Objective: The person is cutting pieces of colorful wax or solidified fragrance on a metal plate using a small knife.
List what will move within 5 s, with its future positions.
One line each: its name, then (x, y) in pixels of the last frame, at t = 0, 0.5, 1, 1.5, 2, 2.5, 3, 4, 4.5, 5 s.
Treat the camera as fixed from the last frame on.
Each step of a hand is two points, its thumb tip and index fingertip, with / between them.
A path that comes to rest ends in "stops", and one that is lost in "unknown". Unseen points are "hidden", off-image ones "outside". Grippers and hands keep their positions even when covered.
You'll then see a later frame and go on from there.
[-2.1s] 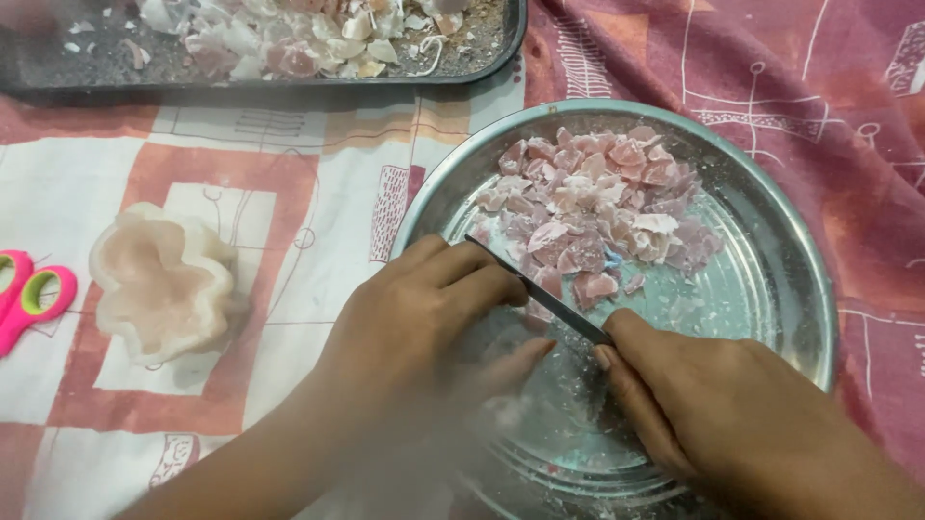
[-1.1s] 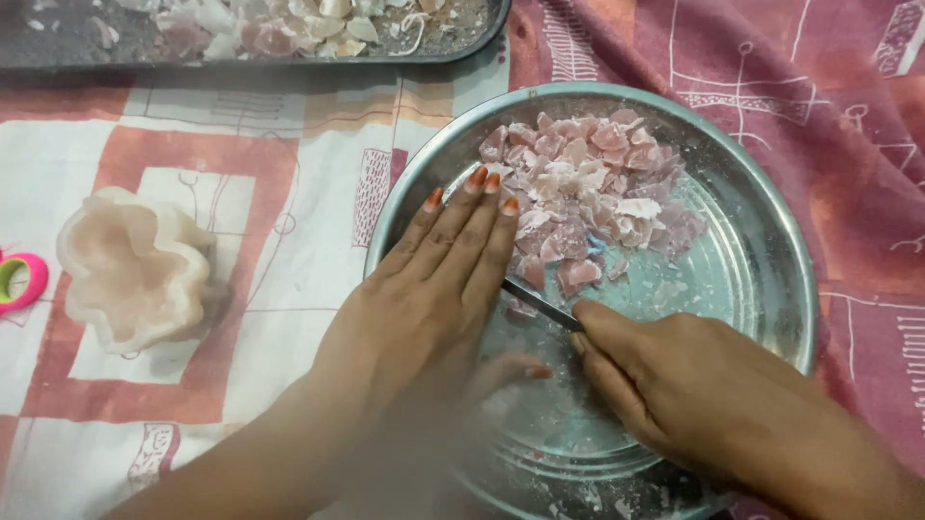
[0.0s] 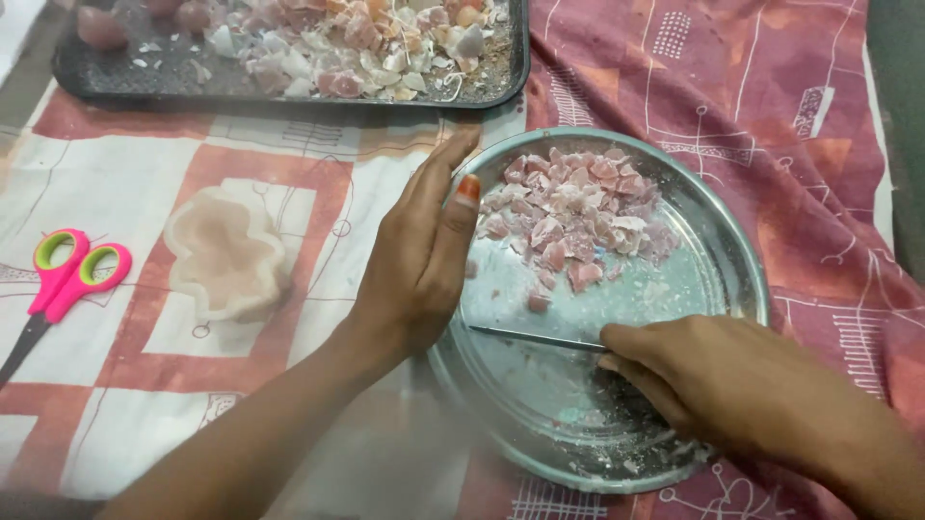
small knife with dark blade: (556, 341) (535, 285) (572, 263) (545, 295) (537, 298) (541, 331) (523, 312) (618, 303) (565, 318) (539, 336)
round red wax piece: hidden hidden hidden outside outside outside outside (534, 380) (514, 350) (525, 350)
left hand: (467, 192)/(467, 131) (421, 172)/(449, 143) (421, 173)/(447, 148) (424, 176)/(453, 149) (412, 173)/(399, 125) outside outside (544, 399)/(541, 358) (521, 372)/(508, 348) (559, 266)/(526, 236)
right hand: (613, 366)/(622, 358) (581, 309)/(602, 310) (616, 305)/(626, 308) (587, 324)/(604, 326) (573, 327)/(595, 320) (563, 352)/(595, 348) (566, 340)/(587, 335) (659, 368)/(675, 361) (621, 379)/(615, 354) (594, 384)/(591, 367)

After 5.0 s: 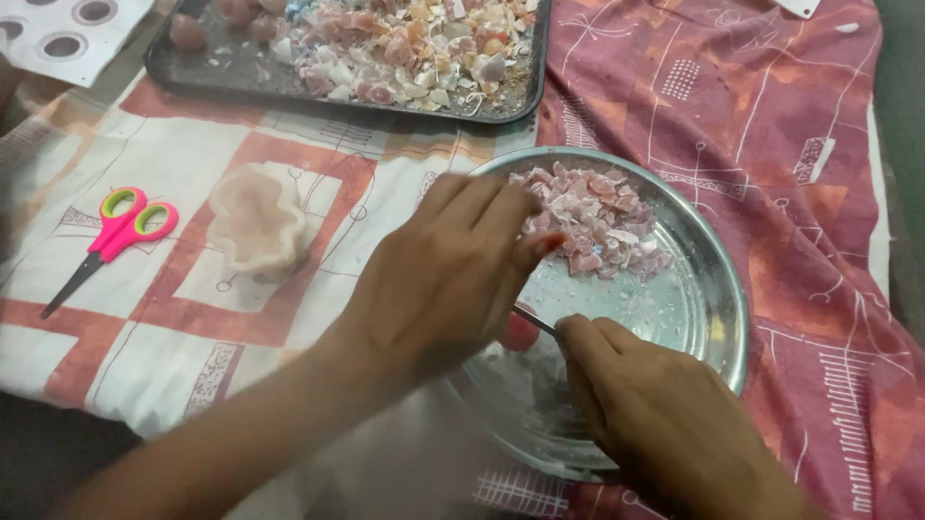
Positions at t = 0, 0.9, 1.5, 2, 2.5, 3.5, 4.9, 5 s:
small knife with dark blade: (533, 319) (518, 354) (516, 354) (531, 324) (549, 288) (503, 309) (516, 283) (512, 282)
round red wax piece: (519, 331) (496, 347) (506, 342) (507, 325) (503, 330) (493, 322) (473, 338) (471, 340)
left hand: (549, 242)/(525, 218) (563, 241)/(554, 167) (549, 239)/(553, 175) (551, 234)/(553, 172) (510, 269)/(508, 241) (501, 342)/(475, 314) (487, 332)/(479, 291) (476, 372)/(474, 323)
right hand: (578, 366)/(578, 353) (579, 399)/(558, 375) (573, 380)/(556, 359) (568, 353)/(547, 321) (569, 317)/(581, 332) (559, 370)/(556, 343) (555, 334)/(573, 318) (551, 333)/(571, 324)

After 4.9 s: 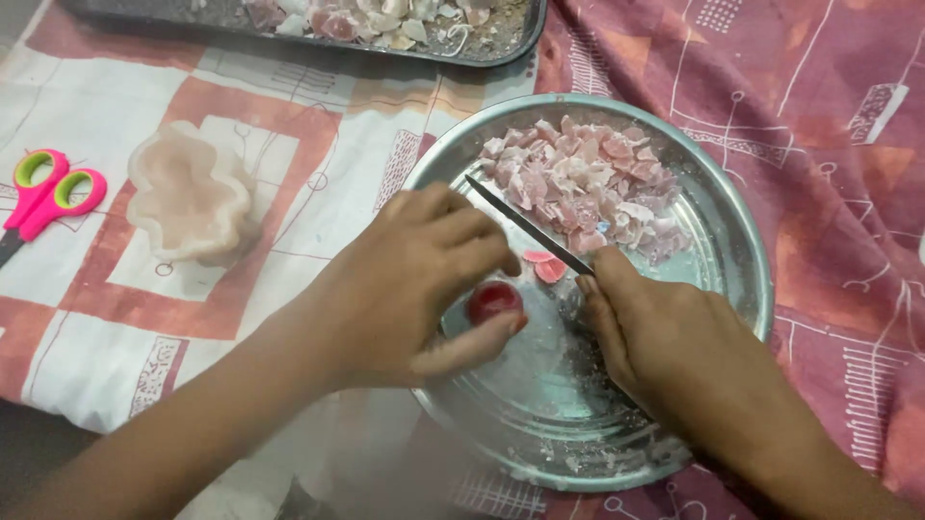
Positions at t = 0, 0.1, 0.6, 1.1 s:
small knife with dark blade: (543, 238) (540, 238) (514, 270) (535, 298)
left hand: (511, 302)/(503, 252) (496, 344)/(496, 288) (517, 326)/(468, 279) (599, 191)/(570, 88)
right hand: (584, 298)/(605, 281) (580, 298)/(603, 288) (563, 322)/(578, 306) (568, 349)/(586, 327)

